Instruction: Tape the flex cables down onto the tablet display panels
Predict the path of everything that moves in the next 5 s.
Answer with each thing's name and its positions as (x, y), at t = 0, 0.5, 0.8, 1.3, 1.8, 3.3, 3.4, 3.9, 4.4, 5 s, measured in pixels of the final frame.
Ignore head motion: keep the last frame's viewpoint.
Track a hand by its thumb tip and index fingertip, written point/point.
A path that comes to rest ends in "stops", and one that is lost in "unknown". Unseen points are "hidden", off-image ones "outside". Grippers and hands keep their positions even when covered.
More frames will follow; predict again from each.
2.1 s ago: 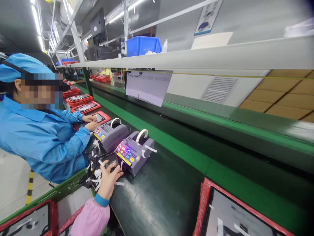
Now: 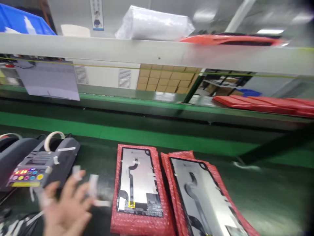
tablet display panel: (206, 200) (206, 200) (206, 200) (206, 200) (206, 200) (206, 200) (206, 200) (217, 206) (202, 196) (140, 177)
red bubble wrap sleeve: (206, 206) (206, 206) (206, 206) (206, 206) (206, 206) (206, 206) (206, 206) (220, 217) (208, 206) (142, 188)
white tape strip: hidden (249, 213) (229, 194) (206, 188) (205, 190) (205, 190) (205, 190) (199, 192) (173, 181) (128, 172)
white tape strip: hidden (214, 229) (188, 192) (200, 204) (204, 198) (203, 178) (203, 178) (199, 176) (182, 161) (136, 159)
white tape strip: (53, 230) (186, 199) (191, 225) (186, 201) (181, 180) (164, 158) (163, 159) (161, 162) (144, 159) (95, 161)
white tape strip: (91, 201) (195, 190) (192, 187) (189, 184) (186, 180) (166, 166) (167, 170) (164, 172) (152, 163) (106, 159)

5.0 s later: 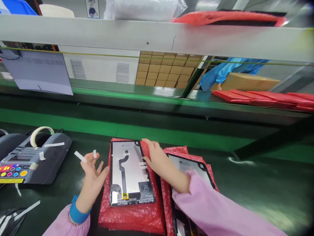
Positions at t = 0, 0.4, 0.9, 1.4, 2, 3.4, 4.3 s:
tablet display panel: (192, 187) (192, 187) (192, 187) (192, 187) (192, 187) (192, 187) (210, 193)
red bubble wrap sleeve: (192, 190) (192, 190) (192, 190) (192, 190) (192, 190) (192, 190) (209, 209)
white tape strip: (80, 157) (154, 166) (188, 184) (183, 185) (184, 188) (184, 188) (186, 183)
white tape strip: (95, 154) (127, 158) (166, 164) (173, 175) (185, 179) (189, 176) (201, 171)
left hand: (109, 165)/(96, 156) (143, 187)/(159, 176) (172, 192)/(181, 184) (175, 201)/(184, 197) (174, 187)/(188, 188) (170, 180)/(160, 187) (177, 180)/(171, 185)
right hand: (144, 157)/(143, 141) (154, 167)/(151, 168) (184, 187)/(191, 192) (178, 185)/(185, 181) (195, 175)/(195, 182) (221, 188)/(224, 196) (234, 183)/(232, 189)

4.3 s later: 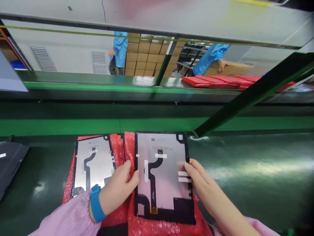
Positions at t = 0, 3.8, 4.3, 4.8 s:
tablet display panel: (163, 176) (90, 169) stops
red bubble wrap sleeve: (163, 190) (92, 177) stops
white tape strip: (146, 170) (79, 165) stops
white tape strip: (161, 155) (93, 152) stops
white tape strip: hidden hidden outside (173, 203)
white tape strip: hidden hidden outside (119, 190)
white tape strip: hidden outside outside (101, 220)
white tape strip: hidden hidden outside (32, 184)
left hand: (136, 170)/(131, 176) outside outside (111, 225)/(115, 223)

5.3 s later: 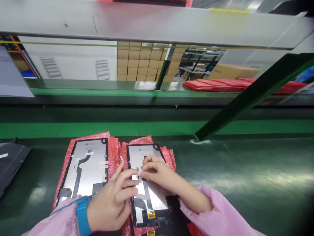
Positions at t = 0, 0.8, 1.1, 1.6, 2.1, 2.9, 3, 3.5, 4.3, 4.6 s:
tablet display panel: (149, 185) (149, 185) (149, 185) (149, 185) (149, 185) (155, 178) (160, 182) (162, 175) (89, 176) (90, 174)
red bubble wrap sleeve: (149, 187) (149, 187) (149, 187) (149, 187) (149, 187) (150, 185) (149, 182) (99, 184) (87, 183) (87, 183)
white tape strip: (139, 176) (139, 173) (139, 173) (139, 173) (139, 173) (139, 171) (142, 169) (140, 159) (74, 167) (76, 166)
white tape strip: (115, 173) (127, 155) (136, 158) (145, 159) (146, 159) (146, 156) (149, 156) (152, 145) (82, 156) (84, 155)
white tape strip: hidden hidden (122, 146) (125, 136) (130, 136) (117, 149) (118, 148) (96, 149) (62, 151) (63, 151)
white tape strip: (122, 159) (117, 150) (110, 141) (132, 131) (138, 133) (115, 138) (113, 137) (57, 128) (41, 138) (43, 135)
left hand: (122, 197)/(141, 190) (124, 186)/(121, 160) (124, 177)/(115, 152) (138, 156)/(131, 139) (142, 156)/(136, 139) (125, 162)/(115, 147) (126, 161)/(115, 146) (75, 158)/(64, 137) (60, 154)/(47, 146) (60, 150)/(47, 143)
right hand: (139, 175)/(141, 177) (137, 155)/(139, 155) (139, 159)/(141, 163) (146, 157)/(151, 163) (146, 159)/(151, 160) (168, 158)/(168, 160) (171, 158)/(171, 157) (177, 152)/(176, 148) (96, 157)/(103, 153) (99, 156)/(102, 153)

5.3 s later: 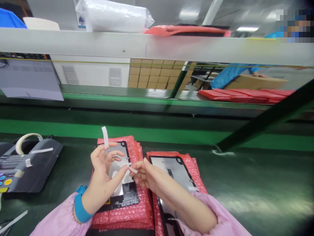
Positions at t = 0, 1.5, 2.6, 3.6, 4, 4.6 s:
white tape strip: (132, 170) (174, 171) stops
white tape strip: (105, 137) hidden (179, 166) (165, 185) (166, 184) (167, 186)
left hand: (125, 166)/(109, 149) (164, 182)/(179, 165) (169, 177)/(177, 167) (154, 199)/(168, 196) (153, 199)/(169, 200) (155, 176)/(152, 183)
right hand: (142, 159)/(131, 171) (172, 171)/(179, 175) (186, 163)/(185, 164) (169, 191)/(168, 192) (161, 166)/(169, 164) (201, 174)/(206, 181)

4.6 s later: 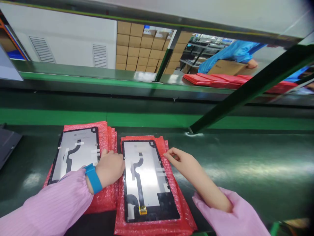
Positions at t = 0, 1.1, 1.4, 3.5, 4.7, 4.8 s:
tablet display panel: (146, 179) (97, 168) (82, 157) (79, 165) stops
red bubble wrap sleeve: (149, 187) (74, 171) (79, 163) (74, 176) stops
white tape strip: (141, 157) (104, 133) (86, 133) (81, 143) stops
white tape strip: (132, 169) (89, 159) (73, 147) (68, 157) stops
white tape strip: hidden hidden hidden (123, 200) (134, 173) (135, 176)
left hand: (121, 161)/(119, 167) (33, 134)/(23, 108) (48, 141)/(60, 132) unknown
right hand: (164, 155)/(168, 161) (107, 129)/(128, 109) (94, 133)/(111, 119) (132, 198)/(130, 190) (134, 167)/(138, 165) (138, 155)/(140, 154)

